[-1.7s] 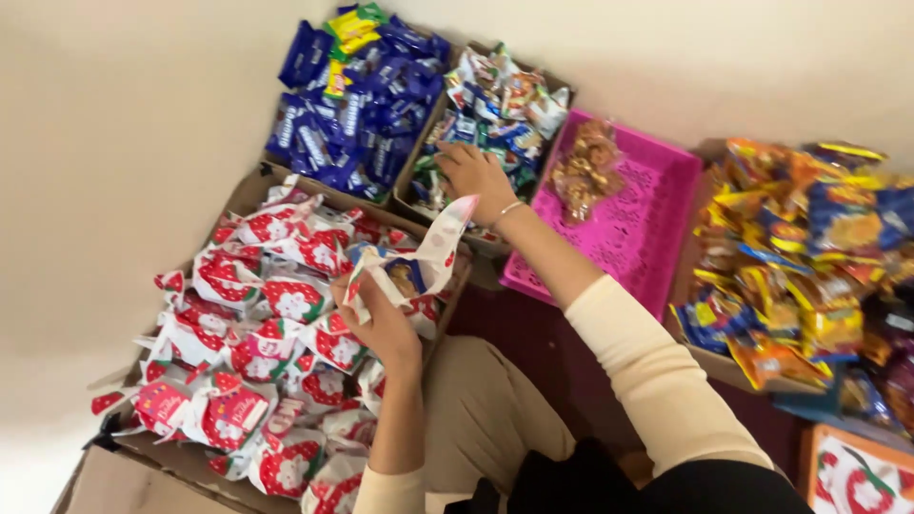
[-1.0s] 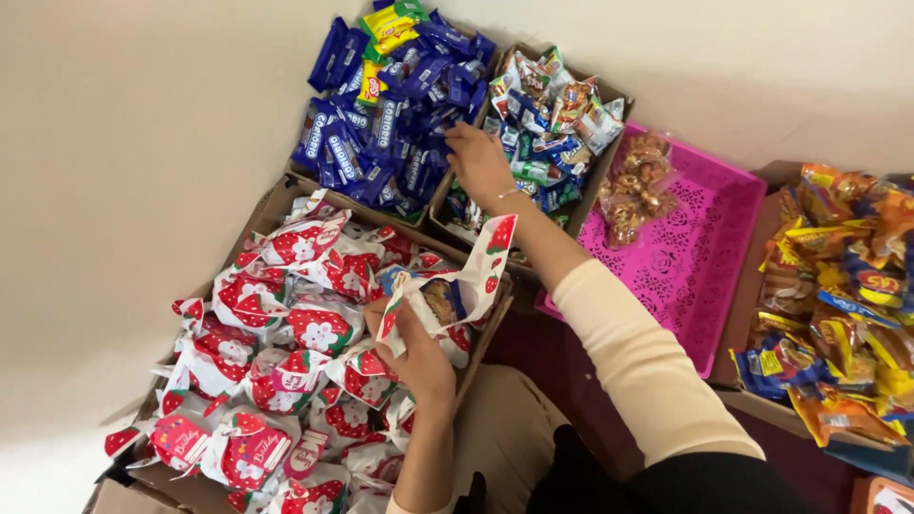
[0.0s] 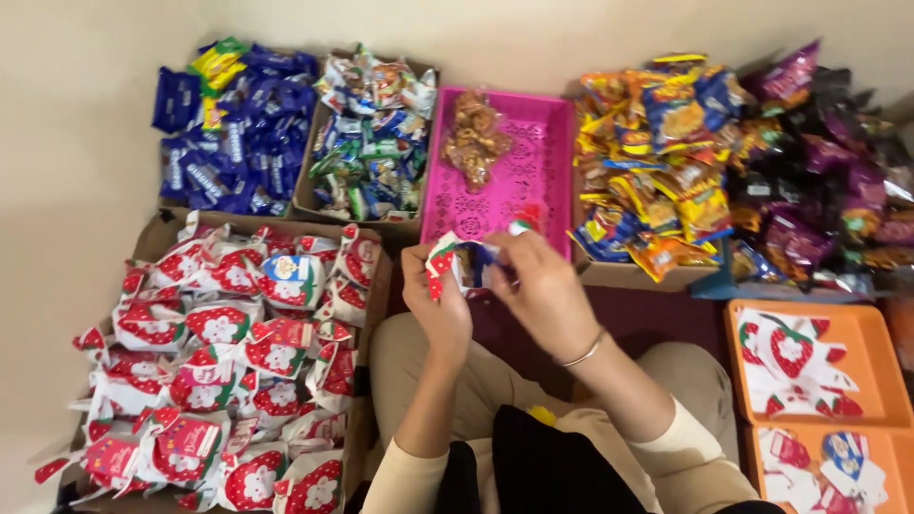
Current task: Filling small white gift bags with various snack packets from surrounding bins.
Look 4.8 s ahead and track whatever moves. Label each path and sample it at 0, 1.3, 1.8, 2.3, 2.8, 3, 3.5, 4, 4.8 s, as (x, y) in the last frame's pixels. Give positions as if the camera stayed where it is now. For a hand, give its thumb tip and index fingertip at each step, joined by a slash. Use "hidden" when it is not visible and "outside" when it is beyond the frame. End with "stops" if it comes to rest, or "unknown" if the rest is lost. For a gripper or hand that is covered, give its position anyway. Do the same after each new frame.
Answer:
white strawberry-print gift bag: (464, 266) (664, 337) (714, 383) (749, 404) (754, 440) (752, 439) (757, 433) (762, 424) (749, 404)
small blue snack packet: (481, 261) (659, 341) (716, 387) (734, 409) hidden hidden hidden hidden hidden
blue and white gift tag: (844, 453) (844, 453) (844, 453) (844, 453) (844, 453) (844, 453) (845, 452) outside (900, 454)
left hand: (442, 256)/(445, 258) (662, 305)/(665, 304) (727, 348)/(723, 349) (740, 364)/(737, 361) (787, 453)/(767, 429) (787, 449)/(761, 432) (777, 431)/(764, 424) (785, 422)/(770, 410) (772, 396)/(762, 387)
right hand: (494, 269)/(483, 241) (755, 374)/(807, 337) (819, 460)/(779, 383) (796, 452)/(779, 429) (822, 456)/(821, 455) (788, 477)/(790, 479) (797, 456)/(800, 453) (887, 466)/(897, 465) (824, 420)/(842, 415)

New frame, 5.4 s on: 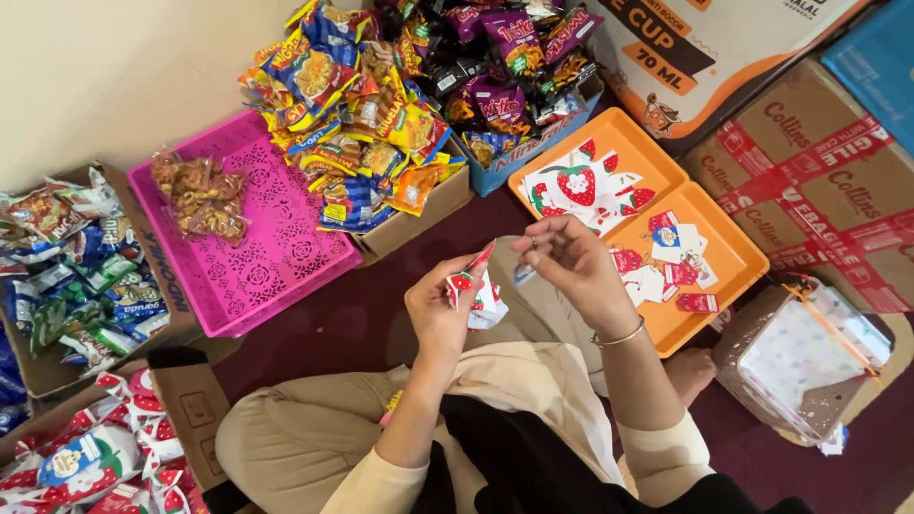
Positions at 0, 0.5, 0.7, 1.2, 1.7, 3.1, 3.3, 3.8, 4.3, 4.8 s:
white strawberry-print gift bag: (477, 296) (489, 305) (500, 315) (498, 311) (460, 278) (425, 279) (419, 274) (433, 257) (418, 294) (422, 298)
blue and white gift tag: (524, 273) (515, 281) hidden hidden hidden (477, 269) (465, 280) (439, 298) (445, 312) (437, 324)
left hand: (488, 266)/(481, 257) (504, 288)/(502, 262) (509, 288)/(510, 268) (515, 279)/(515, 263) (508, 270)/(497, 257) (414, 241)/(405, 262) (410, 242)/(407, 257) (442, 261)/(429, 276) (348, 291)/(389, 241) (367, 263)/(417, 260)
right hand: (524, 261)/(527, 230) (521, 271)/(508, 279) (518, 266)/(512, 260) (515, 268)/(515, 256) (505, 257)/(502, 252) (480, 276)/(481, 245) (481, 280)/(477, 281) (456, 296)/(465, 224) (447, 249)/(424, 254) (437, 247)/(427, 271)

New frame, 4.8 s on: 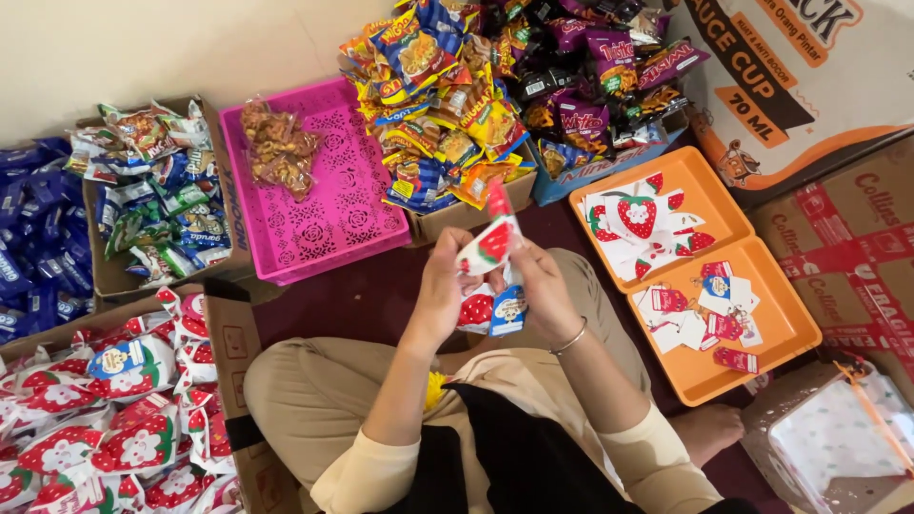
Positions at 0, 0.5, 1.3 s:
left hand: (445, 239)/(486, 248) (481, 249)/(472, 252) (467, 254)/(458, 256)
right hand: (505, 240)/(490, 262) (501, 255)/(496, 257) (476, 291)/(474, 255)

